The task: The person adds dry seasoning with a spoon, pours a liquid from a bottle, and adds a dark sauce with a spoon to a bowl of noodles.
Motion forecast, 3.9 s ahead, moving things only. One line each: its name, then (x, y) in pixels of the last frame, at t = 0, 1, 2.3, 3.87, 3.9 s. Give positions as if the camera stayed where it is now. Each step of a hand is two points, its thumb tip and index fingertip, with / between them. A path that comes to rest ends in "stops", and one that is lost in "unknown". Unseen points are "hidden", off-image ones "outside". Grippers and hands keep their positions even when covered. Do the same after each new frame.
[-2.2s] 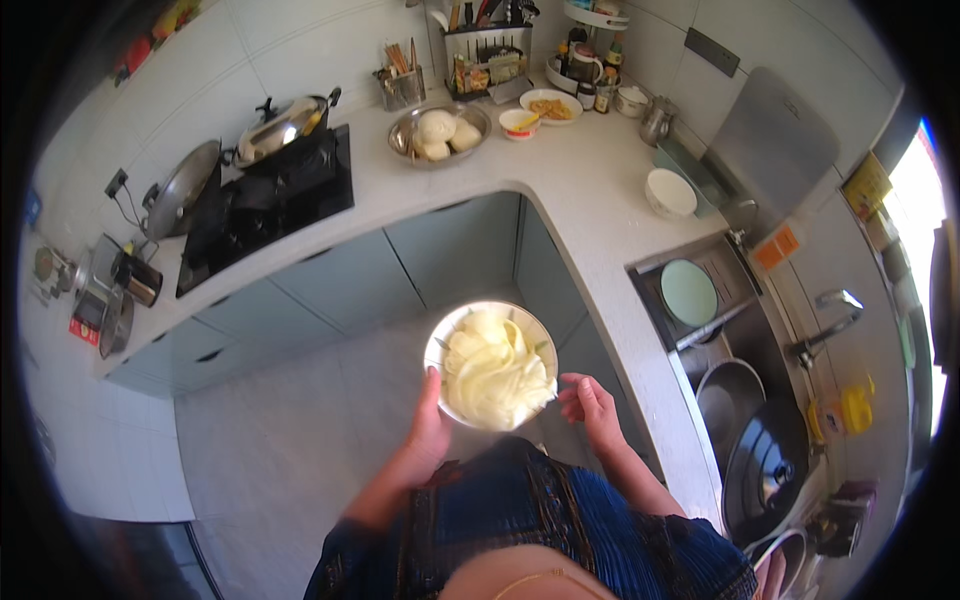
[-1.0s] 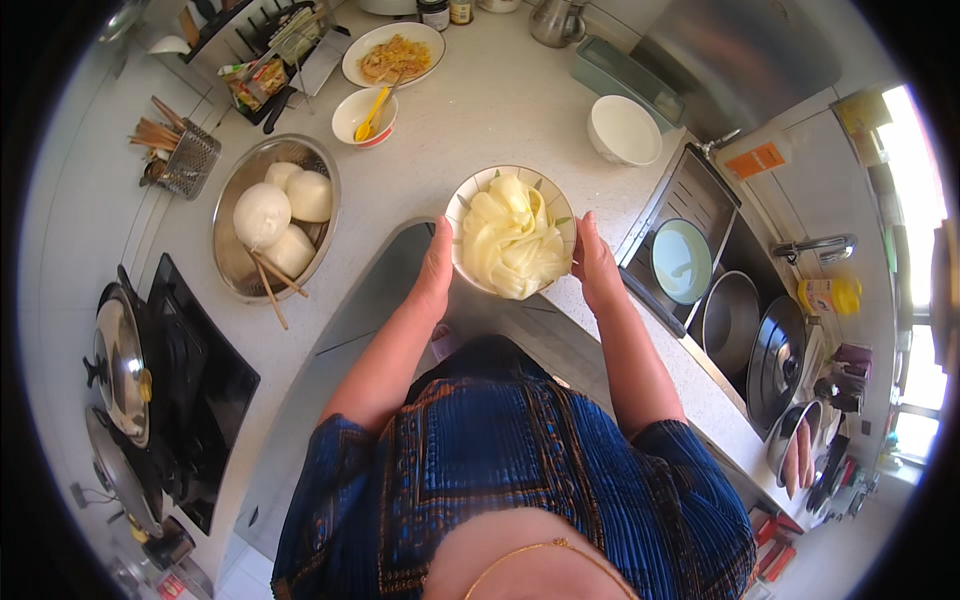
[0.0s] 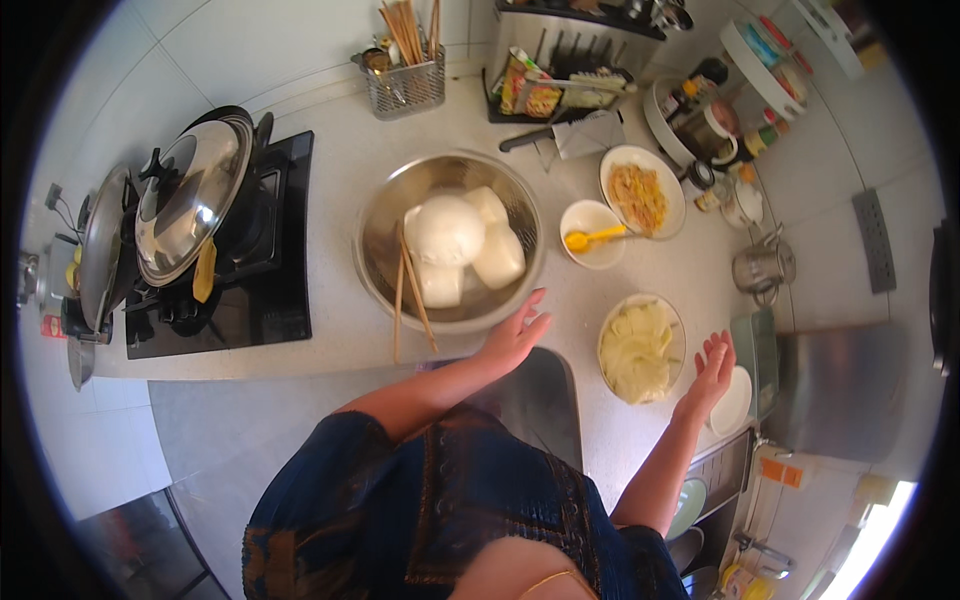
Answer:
patterned bowl of noodles: (642, 348) (642, 348) (642, 348) (625, 338) (624, 338)
pair of wooden chopsticks: (435, 30) (434, 23) (668, 361) (700, 397) (701, 397)
left hand: (547, 323)/(541, 297) (452, 335)/(453, 324) (590, 413)/(574, 423) (593, 316)/(592, 300) (593, 316)/(592, 300)
right hand: (723, 344)/(723, 332) (434, 26)/(454, 25) (594, 411)/(601, 388) (726, 401)/(706, 396) (726, 396)/(706, 392)

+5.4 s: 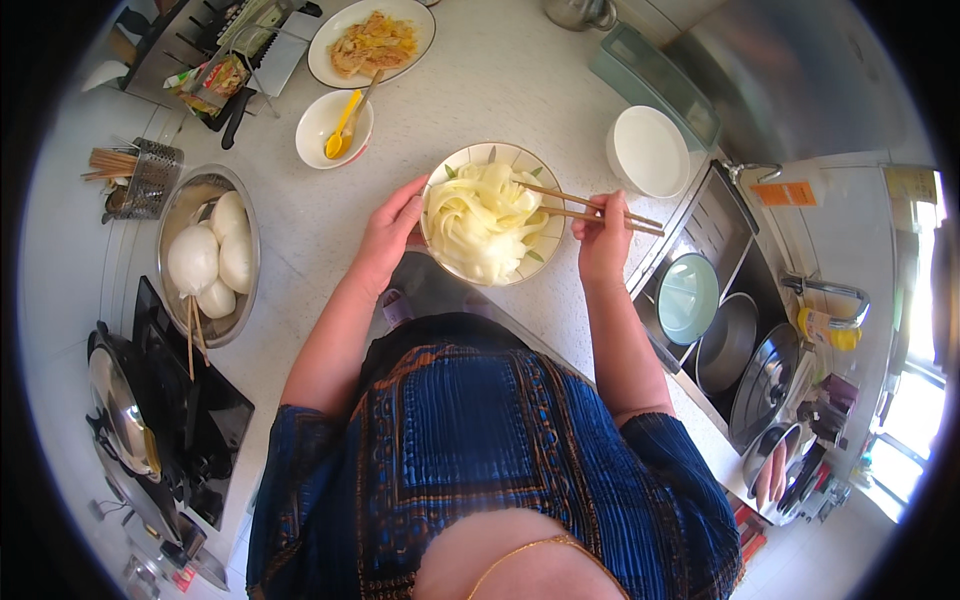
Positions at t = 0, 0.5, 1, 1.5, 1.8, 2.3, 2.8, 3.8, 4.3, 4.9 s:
pair of wooden chopsticks: (588, 210) (606, 212) (641, 208) (646, 210) (647, 236) (619, 229) (601, 226) (573, 238) (591, 234) (647, 247)
right hand: (621, 194)/(597, 203) (653, 199)/(628, 207) (702, 200)/(672, 207) (702, 193)/(664, 196) (671, 212)/(648, 221) (641, 206)/(621, 215) (646, 208)/(616, 220) (576, 217)/(563, 229) (651, 219)/(618, 228) (697, 224)/(669, 237)

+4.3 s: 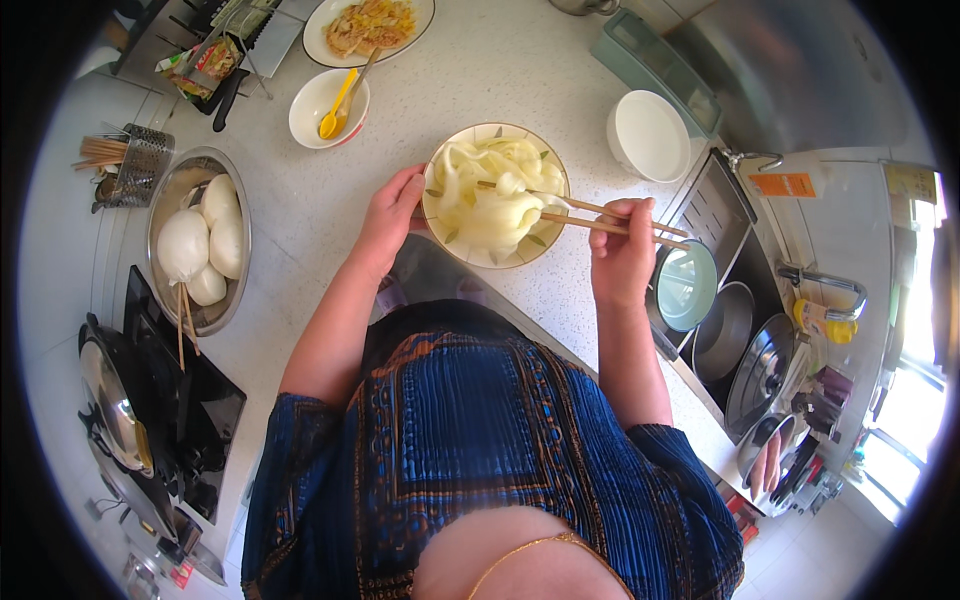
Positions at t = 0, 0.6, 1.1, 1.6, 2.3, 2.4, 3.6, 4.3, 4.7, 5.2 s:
patterned bowl of noodles: (495, 195) (493, 195) (496, 195) (495, 196) (497, 195) (499, 195) (497, 196) (499, 194) (499, 176) (498, 114)
pair of wooden chopsticks: (593, 216) (649, 230) (597, 209) (659, 208) (644, 213) (623, 208) (656, 205) (627, 225) (624, 254) (624, 254)
left hand: (420, 177)/(433, 171) (418, 176)/(431, 171) (416, 177)/(428, 171) (415, 177)/(428, 171) (417, 176)/(429, 171) (419, 175)/(431, 172) (418, 185)/(430, 180) (416, 192)/(427, 186) (419, 185)/(428, 179) (423, 119)/(434, 119)
right hand: (653, 202)/(620, 211) (701, 209)/(672, 221) (644, 194)/(615, 204) (691, 180)/(661, 197) (670, 189)/(642, 199) (631, 182)/(607, 195) (689, 180)/(658, 191) (639, 200)/(620, 215) (567, 211)/(557, 196) (564, 219)/(548, 213)

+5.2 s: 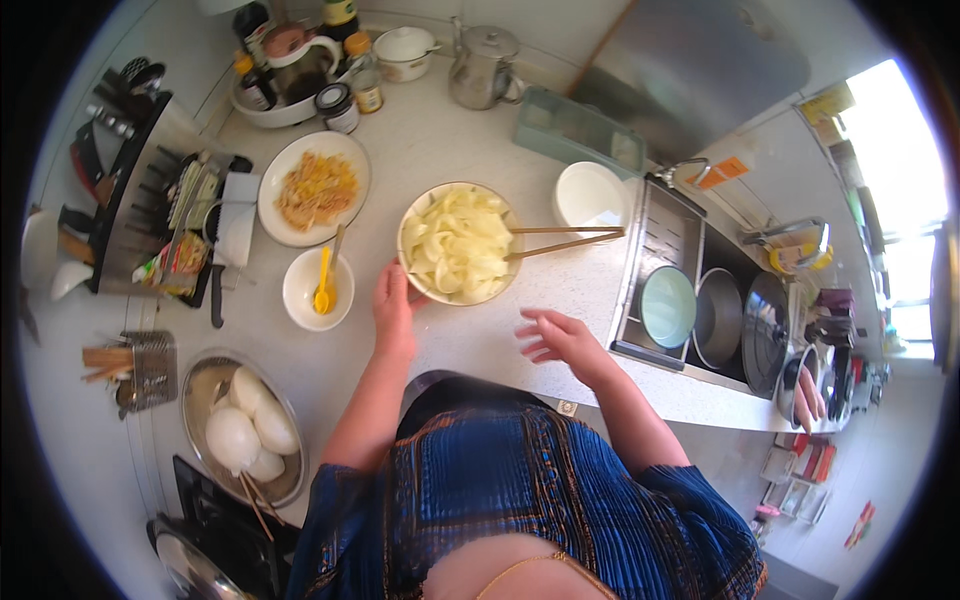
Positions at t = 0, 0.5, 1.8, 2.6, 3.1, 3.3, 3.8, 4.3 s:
patterned bowl of noodles: (459, 243) (458, 238) (479, 258) (518, 271) stops
empty white bowl: (593, 201) (593, 201) (562, 179) (430, 183) (408, 207) stops
green seasoning box with clear lid: (581, 132) (581, 132) (581, 132) (581, 132) (581, 132) (581, 132) (570, 135) (570, 157)
left hand: (397, 267)/(404, 259) (384, 234)/(388, 226) (406, 259)/(409, 248) (458, 276)/(457, 259) (357, 286)/(368, 281) (345, 290)/(358, 283) (360, 293)/(361, 289) (361, 293)/(362, 288)
right hand: (546, 312)/(530, 307) (631, 209)/(625, 212) (596, 171)/(579, 174) (459, 166)/(454, 169) (429, 189)/(429, 183) (455, 176)/(454, 149) (586, 176)/(588, 120) (598, 193)/(591, 137)

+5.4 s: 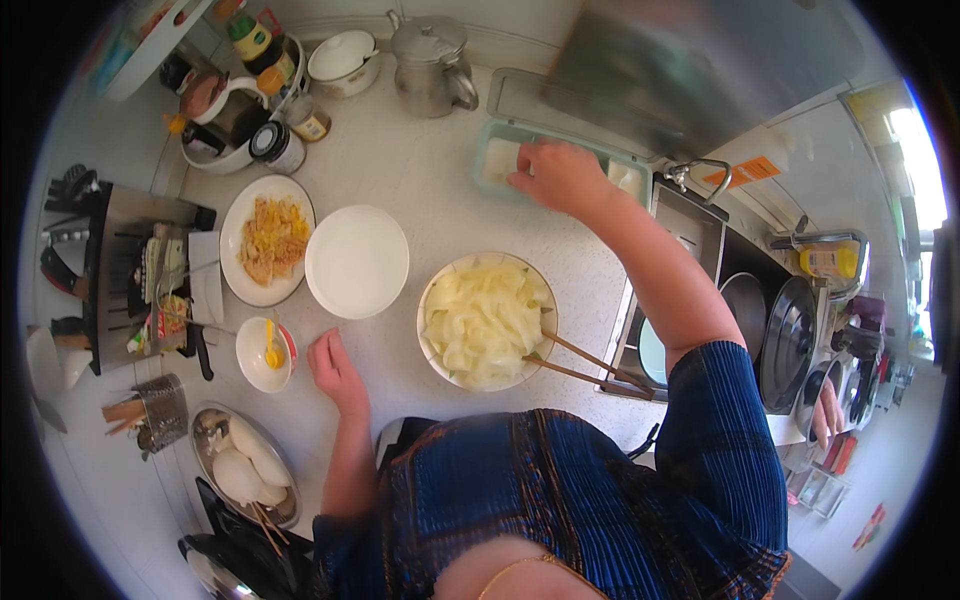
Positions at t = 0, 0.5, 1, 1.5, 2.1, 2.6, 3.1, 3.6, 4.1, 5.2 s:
small translucent seasoning spoon: hidden hidden (528, 180) (521, 154) (517, 282) (522, 319) (533, 287) (523, 327) (557, 280) (628, 182)
right hand: (521, 177)/(531, 174) (535, 165)/(538, 161) (531, 161)/(530, 159) (548, 150)/(549, 153) (558, 274)/(559, 268) (569, 316)/(570, 313) (584, 298)/(587, 298) (573, 335)/(588, 340) (600, 284)/(609, 289) (647, 177)/(648, 170)

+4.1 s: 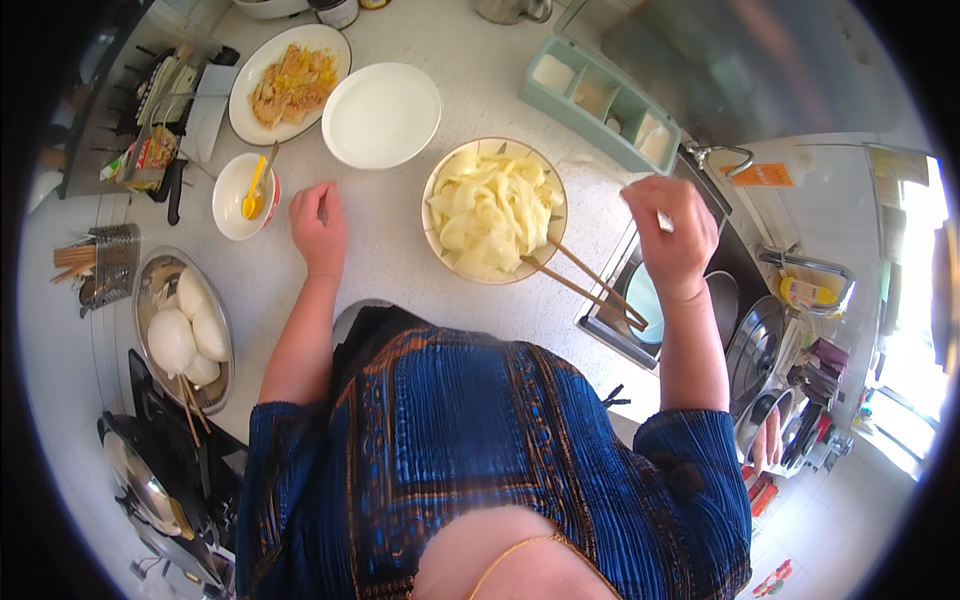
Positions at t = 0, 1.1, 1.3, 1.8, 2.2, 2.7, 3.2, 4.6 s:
small translucent seasoning spoon: (591, 171) (660, 132) (658, 136) (663, 144) (655, 135) (654, 135) (650, 143) (646, 145)
right hand: (630, 189)/(641, 190) (679, 133)/(680, 129) (671, 143)/(672, 138) (674, 158)/(673, 154) (638, 146)/(637, 148) (668, 154)/(670, 151) (662, 160)/(662, 157) (660, 161)/(657, 158)

